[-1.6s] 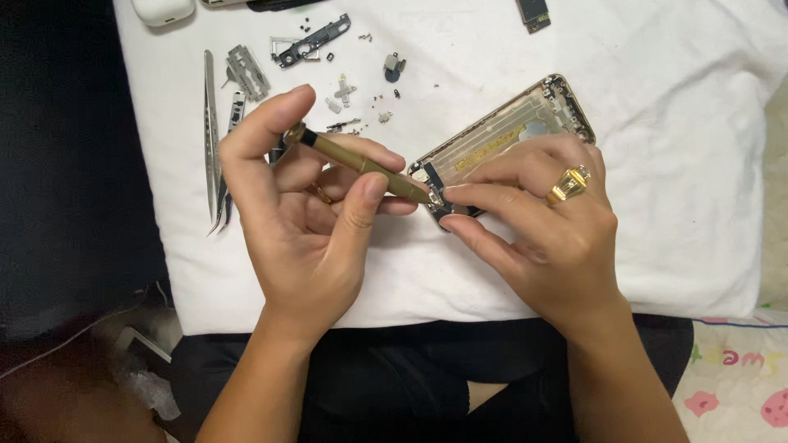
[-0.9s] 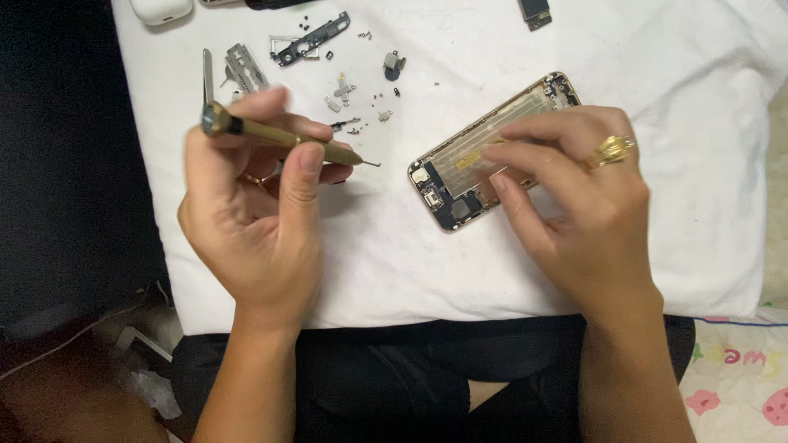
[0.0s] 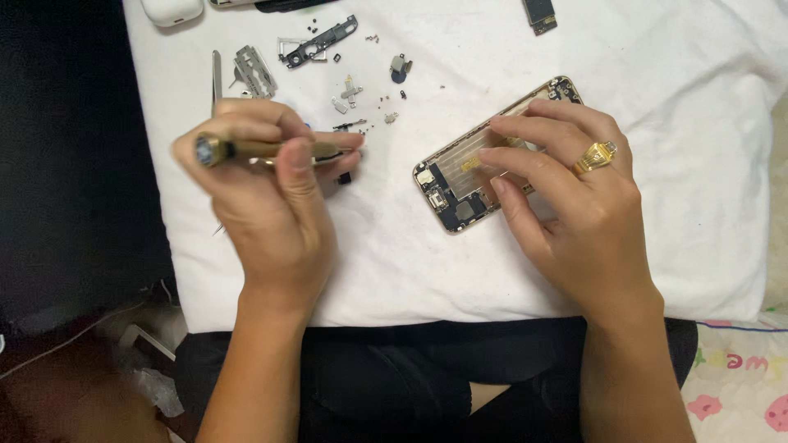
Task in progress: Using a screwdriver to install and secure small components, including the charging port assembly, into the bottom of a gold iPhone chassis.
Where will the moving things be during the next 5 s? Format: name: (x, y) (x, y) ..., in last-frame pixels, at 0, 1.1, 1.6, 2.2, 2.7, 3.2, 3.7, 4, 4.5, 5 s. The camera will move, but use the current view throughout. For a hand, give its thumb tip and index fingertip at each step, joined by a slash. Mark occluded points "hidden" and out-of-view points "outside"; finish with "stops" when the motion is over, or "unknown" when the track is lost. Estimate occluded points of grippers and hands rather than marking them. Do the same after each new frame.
gold precision screwdriver: (268, 150) (374, 147) (401, 150) (374, 166) (381, 174) (306, 150) (290, 141) (317, 164) (239, 126) (200, 35)
tiny screw: (442, 86) (442, 86) (438, 88) (458, 172) (473, 191) (435, 195) (400, 198) (400, 198) hidden hidden
left hand: (279, 131)/(261, 144) (395, 153)/(376, 153) (401, 155)/(399, 168) (391, 170)/(363, 154) (397, 176)/(369, 161) (330, 141)/(296, 136) (301, 125)/(282, 122) (333, 150)/(315, 139) (212, 102)/(220, 114) (247, 38)/(230, 18)
right hand: (502, 163)/(486, 156) (495, 172)/(484, 138) (518, 162)/(487, 140) (505, 163)/(488, 145) (464, 185)/(475, 170) (441, 204)/(454, 197) (428, 192)/(428, 156) (492, 160)/(476, 149) (498, 157)/(480, 152) (502, 156)/(485, 151)

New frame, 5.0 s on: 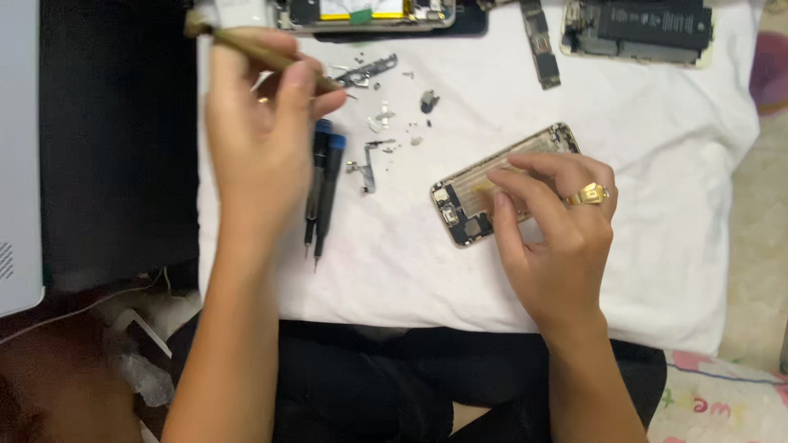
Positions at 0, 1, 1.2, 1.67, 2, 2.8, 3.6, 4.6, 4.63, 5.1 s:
gold precision screwdriver: (271, 58) (359, 11) (372, 1) (332, 120) (331, 121) (344, 129) (405, 164) stops
left hand: (307, 63)/(297, 48) (372, 29)/(370, 29) (386, 14)/(380, 14) (358, 131)/(342, 116) (356, 128)/(342, 117) (371, 135)/(357, 123) (433, 178)/(417, 157) (436, 180)/(419, 161) stops
right hand: (506, 182)/(493, 176) (506, 184)/(492, 178) (509, 182)/(495, 176) (503, 182)/(489, 180) (507, 178)/(491, 177) (506, 180)/(489, 181) (460, 205)/(472, 202) (460, 203)/(477, 214) stops

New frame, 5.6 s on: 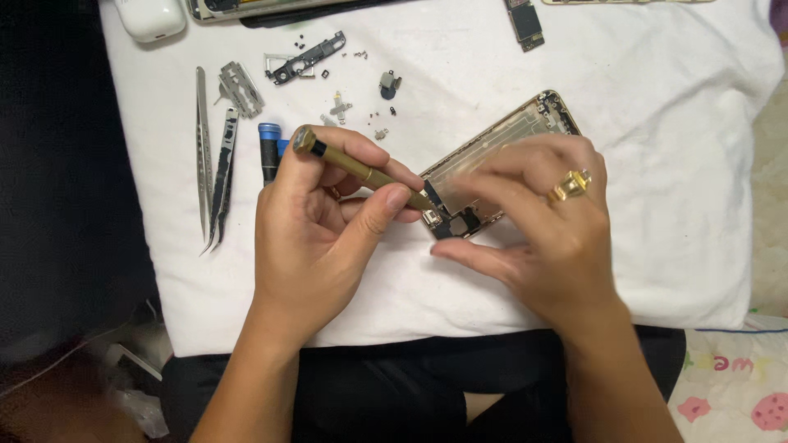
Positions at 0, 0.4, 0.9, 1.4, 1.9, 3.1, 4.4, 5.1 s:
gold precision screwdriver: (364, 172) (392, 186) (428, 216) (447, 222) (456, 251) hidden (302, 162) (207, 159)
gold iPhone chassis: (501, 167) (499, 167) (501, 169) (500, 168) (502, 167) (499, 167) (493, 190) (498, 183)
left hand: (403, 190)/(380, 162) (419, 214)/(356, 139) (442, 234)/(416, 188) (451, 231)/(432, 201) (469, 260)/(498, 258) (446, 232)/(461, 234) (287, 177)/(371, 153) (211, 171)/(215, 99)
right hand: (423, 246)/(456, 181) (435, 240)/(472, 152) (438, 233)/(471, 150) (436, 235)/(469, 153) (451, 211)/(471, 154) (441, 223)/(471, 153) (451, 289)/(434, 217) (469, 237)/(508, 132)

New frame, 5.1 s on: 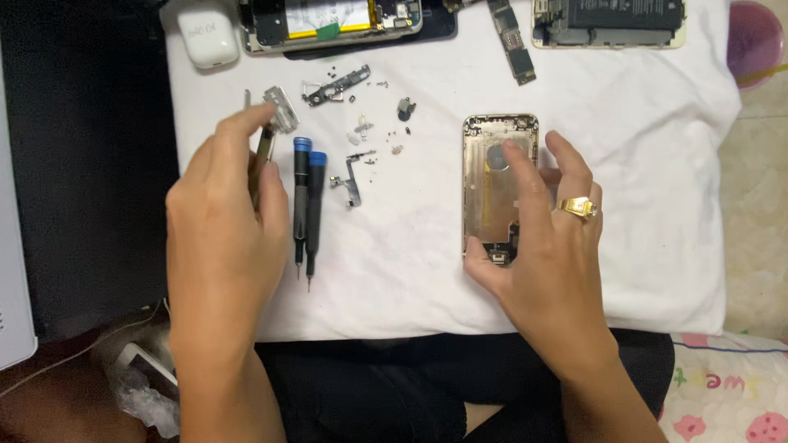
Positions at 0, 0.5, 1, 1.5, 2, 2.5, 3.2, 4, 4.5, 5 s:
gold precision screwdriver: (261, 158) hidden hidden hidden (274, 214) stops
gold iPhone chassis: (500, 191) (498, 203) (498, 222) (498, 225) stops
black L-shaped flex cable: (351, 176) (351, 176) (355, 176) (343, 180) (402, 233) (433, 240) (448, 234) stops
left hand: (259, 169)/(270, 110) (274, 203)/(284, 158) (356, 166)/(341, 150) (334, 161)/(322, 165) (401, 217)/(390, 211) (428, 222)/(416, 220) (445, 210)/(432, 217) (407, 203)/(403, 200) (418, 245)/(445, 230) (428, 256)/(446, 228)
right hand: (475, 240)/(509, 146) (528, 250)/(495, 165) (496, 259)/(477, 183) (475, 232)/(478, 174) (453, 199)/(468, 200) (456, 197)/(471, 200) (478, 197)/(478, 203) (475, 238)/(475, 214) (538, 173)/(518, 180) (547, 163)/(532, 173)

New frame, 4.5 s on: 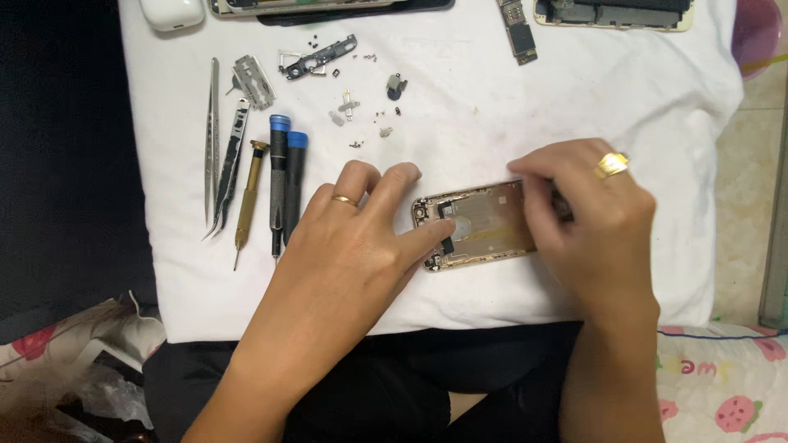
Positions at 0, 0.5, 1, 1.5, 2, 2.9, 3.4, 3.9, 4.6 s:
gold precision screwdriver: (248, 202) (248, 202) (248, 202) (248, 202) (248, 202) (248, 202) (248, 202) (251, 192) (256, 178)
black L-shaped flex cable: (445, 228) (445, 227) (446, 225) (449, 221) (450, 221) (441, 218) (442, 214) (445, 205) (445, 202)
left hand: (409, 239)/(438, 223) (420, 250)/(439, 220) (424, 239)/(441, 211) (427, 235)/(448, 204) (419, 240)/(450, 212) (435, 251)/(475, 233) (406, 242)/(416, 260) (302, 176)/(294, 164) (245, 184)/(234, 202)
right hand: (538, 164)/(517, 171) (548, 153)/(531, 163) (503, 179)/(496, 180) (465, 183)/(472, 186) (464, 179)/(474, 188) (459, 187)/(481, 189) (471, 180)/(499, 195) (482, 180)/(511, 197) (486, 182)/(510, 195)

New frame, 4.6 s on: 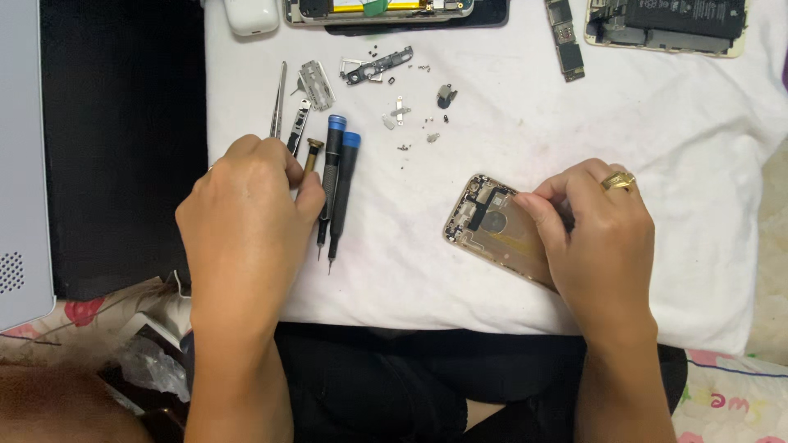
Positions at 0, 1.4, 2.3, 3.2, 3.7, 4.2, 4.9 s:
gold precision screwdriver: (309, 172) (351, 115) (359, 123) (363, 125) (353, 120) (433, 195) (495, 215)
gold iPhone chassis: (520, 236) (522, 254) (522, 255) (522, 255) (523, 255) (535, 244) (539, 243)
black L-shaped flex cable: (481, 208) (482, 224) (483, 225) (483, 224) (483, 223) (495, 210) (501, 206)
left hand: (298, 177)/(287, 193) (370, 134)/(310, 51) (377, 142)/(322, 61) (379, 144)/(326, 60) (374, 139)/(313, 55) (450, 212)/(408, 200) (491, 227)/(485, 229)
right hand: (524, 190)/(548, 205) (521, 212)/(533, 225) (521, 212)/(534, 225) (521, 212)/(532, 227) (523, 211)/(535, 226) (534, 198)/(543, 217) (543, 194)/(548, 216)

